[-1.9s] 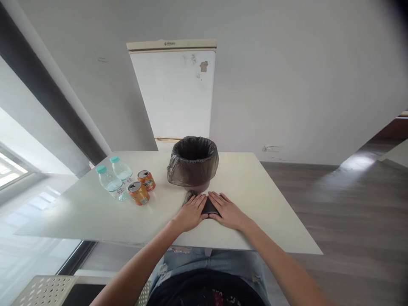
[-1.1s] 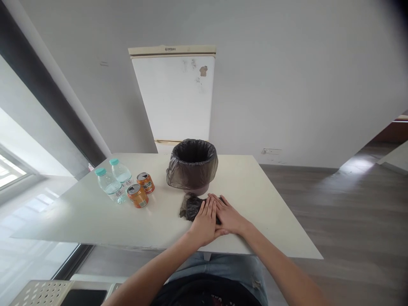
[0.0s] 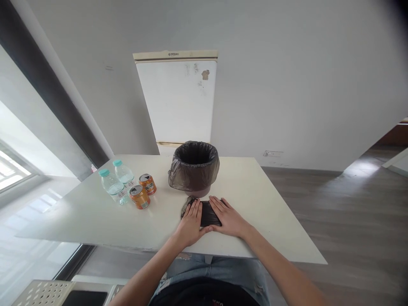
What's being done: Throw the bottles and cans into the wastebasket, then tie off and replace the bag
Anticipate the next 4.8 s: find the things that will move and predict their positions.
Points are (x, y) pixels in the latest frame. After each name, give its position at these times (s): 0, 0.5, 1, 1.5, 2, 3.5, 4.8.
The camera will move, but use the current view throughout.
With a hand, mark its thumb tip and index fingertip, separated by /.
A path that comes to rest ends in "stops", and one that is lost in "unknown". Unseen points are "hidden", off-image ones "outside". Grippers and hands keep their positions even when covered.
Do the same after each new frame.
folded black trash bag: (207, 213) (208, 213) (210, 212) (209, 213) (219, 212) (220, 208) (212, 212)
left hand: (212, 228)/(204, 203) (206, 219)/(201, 201) (206, 220)/(199, 201) (202, 220)/(200, 201) (205, 222)/(209, 208) (222, 227)/(226, 218) (203, 227)/(210, 219)
right hand: (209, 229)/(209, 200) (209, 229)/(210, 198) (227, 201)/(228, 194) (226, 211)/(227, 209) (238, 205)/(237, 203) (226, 205)/(227, 192) (216, 213)/(212, 197)

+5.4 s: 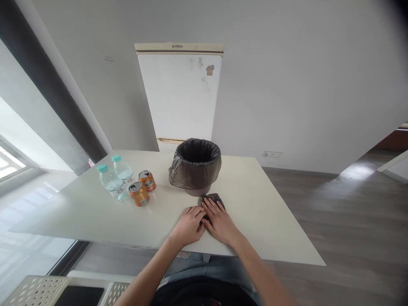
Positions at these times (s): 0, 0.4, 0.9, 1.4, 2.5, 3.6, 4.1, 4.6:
folded black trash bag: (212, 207) (208, 209) (209, 208) (209, 209) (262, 212) stops
left hand: (202, 224)/(209, 217) (202, 224)/(208, 218) (201, 222)/(208, 215) (203, 219)/(207, 214) (202, 219)/(206, 216) (202, 218)/(205, 216) (203, 219)/(199, 229) (203, 219)/(199, 228)
right hand: (203, 219)/(201, 203) (210, 211)/(205, 199) (207, 210)/(204, 198) (208, 211)/(205, 198) (262, 212)/(257, 204) (233, 195)/(236, 188) (221, 181)/(221, 187) (217, 182)/(219, 189)

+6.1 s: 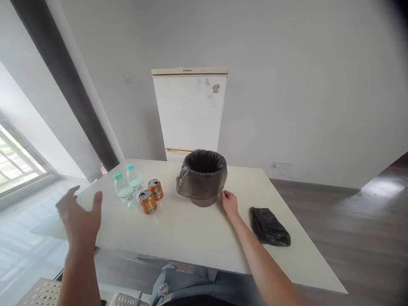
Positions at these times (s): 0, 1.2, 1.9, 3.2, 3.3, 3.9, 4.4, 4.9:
clear plastic bottle with teal cap: (125, 191) hidden (208, 157) (208, 165) stops
clear plastic bottle with teal cap: (136, 180) (136, 180) (136, 180) (136, 180) (136, 180) (138, 181) (131, 154) (205, 152)

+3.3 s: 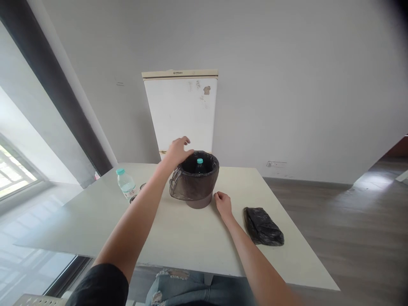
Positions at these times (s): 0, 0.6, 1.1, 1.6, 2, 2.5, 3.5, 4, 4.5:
clear plastic bottle with teal cap: (127, 185) (127, 187) (118, 159) (193, 155) (206, 164) (207, 166) (205, 170) stops
orange soda can: (143, 187) (143, 187) (143, 187) (143, 187) (143, 187) (143, 187) (143, 187) (143, 187) (147, 195)
left hand: (190, 150)/(188, 144) (138, 168)/(128, 165) (113, 146)/(112, 148) (186, 138)/(188, 140) (212, 159)/(210, 156) (208, 169)/(209, 167) (202, 171)/(206, 165) (147, 173)/(142, 167) (150, 191)/(148, 186)

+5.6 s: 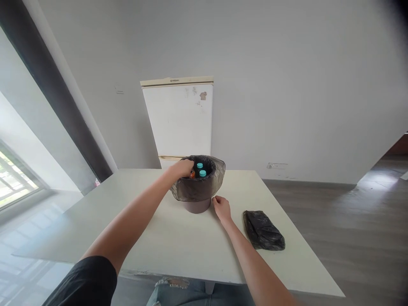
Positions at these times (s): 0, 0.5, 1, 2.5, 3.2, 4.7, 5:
orange soda can: hidden hidden hidden (139, 204) (187, 166) (196, 174) (196, 174)
left hand: (190, 178)/(193, 171) (189, 183)/(192, 181) unknown
right hand: (215, 199)/(217, 206) (215, 199)/(217, 206) (215, 200)/(217, 206) (214, 199)/(217, 206) (214, 199)/(216, 206) (215, 199)/(218, 205) (218, 192)/(215, 194)

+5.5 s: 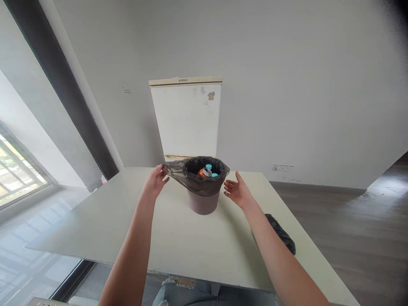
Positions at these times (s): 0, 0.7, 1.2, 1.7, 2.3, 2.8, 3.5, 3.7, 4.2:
translucent black bin liner: (201, 178) (206, 163) (209, 163) (208, 167) (210, 165) (209, 170) (207, 169) stops
left hand: (163, 165)/(165, 168) (165, 153)/(168, 153) (158, 151)/(154, 158) (171, 160)/(175, 160) (194, 144)/(204, 149) (212, 156)/(210, 156) (204, 152)/(205, 151) (205, 151)/(204, 151) (202, 151)/(202, 149)
right hand: (236, 172)/(227, 180) (250, 146)/(249, 149) (252, 155)/(261, 144) (241, 165)/(236, 160) (225, 142)/(218, 150) (207, 157)/(211, 156) (215, 160)/(210, 163) (215, 160)/(207, 159) (209, 162)/(206, 160)

